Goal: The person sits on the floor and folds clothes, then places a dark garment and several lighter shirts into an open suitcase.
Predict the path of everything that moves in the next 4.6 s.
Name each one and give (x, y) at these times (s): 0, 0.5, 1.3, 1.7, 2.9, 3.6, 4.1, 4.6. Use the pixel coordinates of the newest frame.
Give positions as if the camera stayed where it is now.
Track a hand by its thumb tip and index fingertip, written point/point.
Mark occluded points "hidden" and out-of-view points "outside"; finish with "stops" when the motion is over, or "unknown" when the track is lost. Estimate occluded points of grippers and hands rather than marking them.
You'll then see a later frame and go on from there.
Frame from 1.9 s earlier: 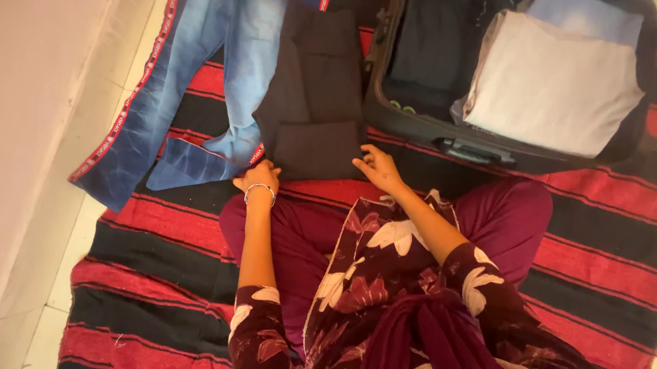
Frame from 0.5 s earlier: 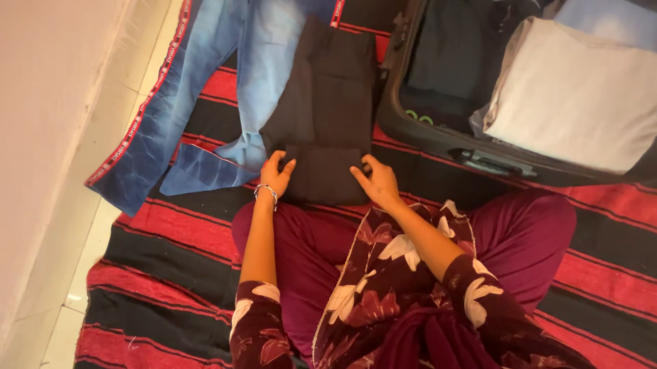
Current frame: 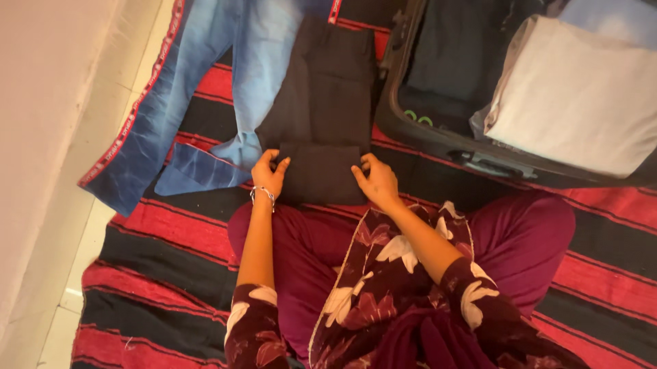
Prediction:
left hand: (289, 160)/(278, 154) (302, 163)/(298, 151) (318, 172)/(302, 149) (341, 181)/(336, 152) (339, 176)/(331, 148) (337, 172)/(320, 143) (320, 149)/(304, 128) (314, 130)/(299, 108)
right hand: (353, 168)/(363, 160) (345, 183)/(349, 171) (336, 189)/(341, 157) stops

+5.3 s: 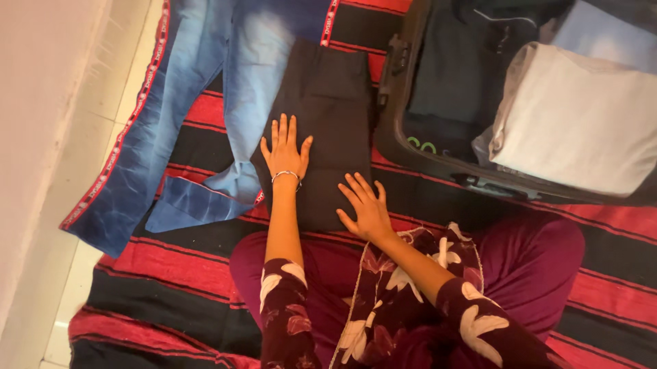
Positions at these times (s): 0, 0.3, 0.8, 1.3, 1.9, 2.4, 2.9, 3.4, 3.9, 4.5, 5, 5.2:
left hand: (309, 138)/(292, 116) (307, 136)/(288, 115) (296, 135)/(277, 118) (274, 137)/(262, 127) (351, 247)/(336, 222) (352, 226)/(339, 212) (354, 216)/(338, 217) (354, 210)/(328, 196) (325, 199)/(313, 191) (313, 204)/(303, 200) (314, 195)/(318, 196) (313, 200)/(317, 199)

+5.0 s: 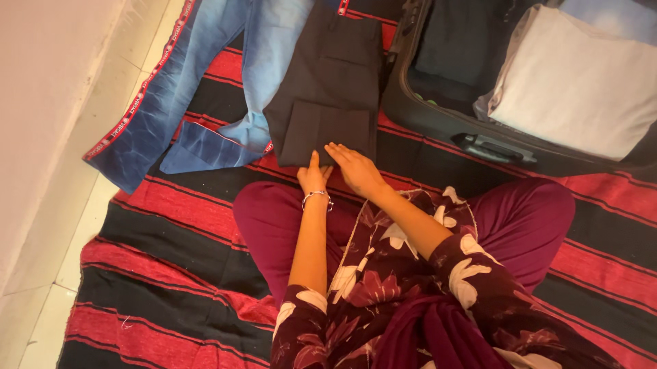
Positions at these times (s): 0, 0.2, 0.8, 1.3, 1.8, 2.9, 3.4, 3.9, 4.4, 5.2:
dark charcoal trousers: (328, 87) (328, 89) (326, 115) (327, 114) (328, 119) (329, 119) (329, 115) (329, 120) (322, 140) (318, 129)
left hand: (314, 150)/(318, 155) (313, 157)/(317, 157) (317, 169)/(319, 166) (316, 170)/(312, 165) (318, 174)/(312, 168) (327, 180)/(325, 180) (326, 169)/(318, 163) (329, 171)/(309, 160) (330, 175)/(307, 155) (315, 165)/(297, 143)
right hand: (344, 164)/(328, 145) (346, 165)/(328, 143) (348, 187)/(331, 167) (319, 150)/(314, 141) (330, 152)/(335, 138) (339, 131)/(342, 117) (333, 148)/(330, 133) (324, 141)/(315, 125) (322, 142)/(309, 151) (375, 154)/(354, 124)

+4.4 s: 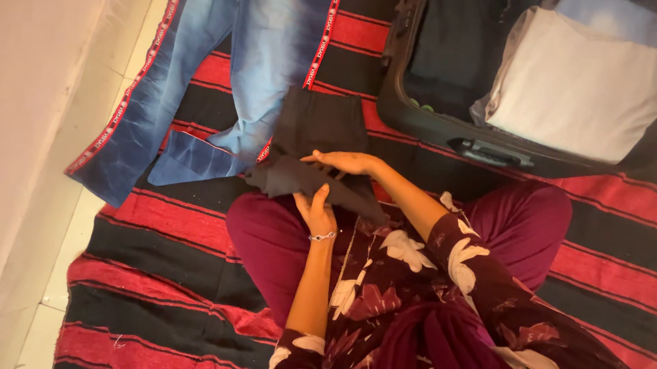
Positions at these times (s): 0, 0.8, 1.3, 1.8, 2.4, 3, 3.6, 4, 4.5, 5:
dark charcoal trousers: (316, 152) (311, 142) (311, 139) (319, 132) stops
left hand: (326, 188)/(301, 168) (309, 178)/(290, 155) (308, 180)/(290, 158) (289, 168)/(279, 160) (279, 141)/(265, 130) (257, 129)/(253, 129) (257, 108)/(257, 103) (275, 107)/(270, 106) (256, 108)/(250, 112) (255, 114)/(253, 108)
right hand: (316, 153)/(303, 161) (371, 167)/(348, 134) (345, 167)/(347, 147) (357, 142)/(365, 120) (353, 145)/(359, 128) (358, 138)/(365, 126) (359, 139)/(366, 128) stops

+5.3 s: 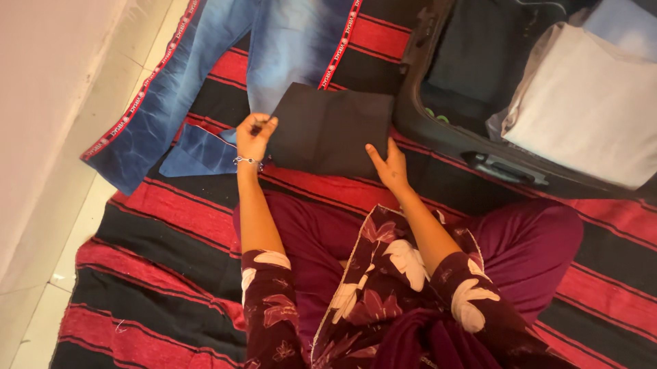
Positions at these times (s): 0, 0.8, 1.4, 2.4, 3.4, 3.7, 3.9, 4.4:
left hand: (275, 121)/(270, 117) (271, 135)/(266, 120) (285, 157)/(277, 123) (282, 130)/(269, 125) (273, 126)/(262, 124) (308, 129)/(300, 110) (336, 133)/(332, 105) (340, 138)/(335, 109)
right hand: (368, 145)/(377, 138) (370, 142)/(379, 136) (371, 140)/(381, 138) (370, 142)/(380, 138) (368, 143)/(379, 138) (372, 141)/(384, 122) (347, 140)/(353, 112) (344, 144)/(355, 114)

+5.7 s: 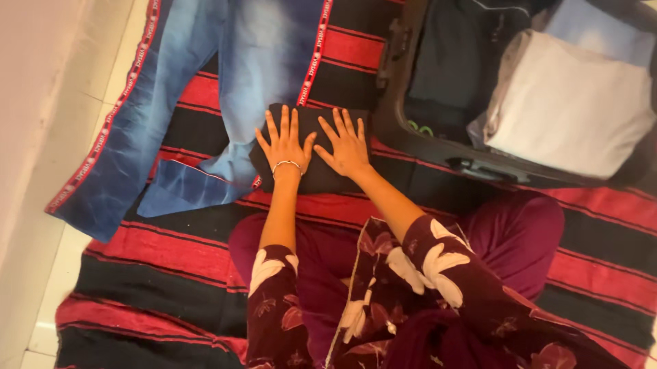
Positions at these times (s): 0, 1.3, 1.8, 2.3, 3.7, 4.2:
dark charcoal trousers: (314, 149) (303, 146) (323, 153) (322, 159) stops
left hand: (312, 135)/(293, 109) (273, 160)/(294, 136) (250, 174)/(263, 162) (323, 154)/(310, 134) (321, 160)/(304, 146) (321, 160)/(304, 145)
right hand: (317, 149)/(321, 118) (332, 197)/(317, 189) (340, 207)/(324, 198) (329, 161)/(325, 137) (315, 150)/(320, 126) (314, 150)/(318, 125)

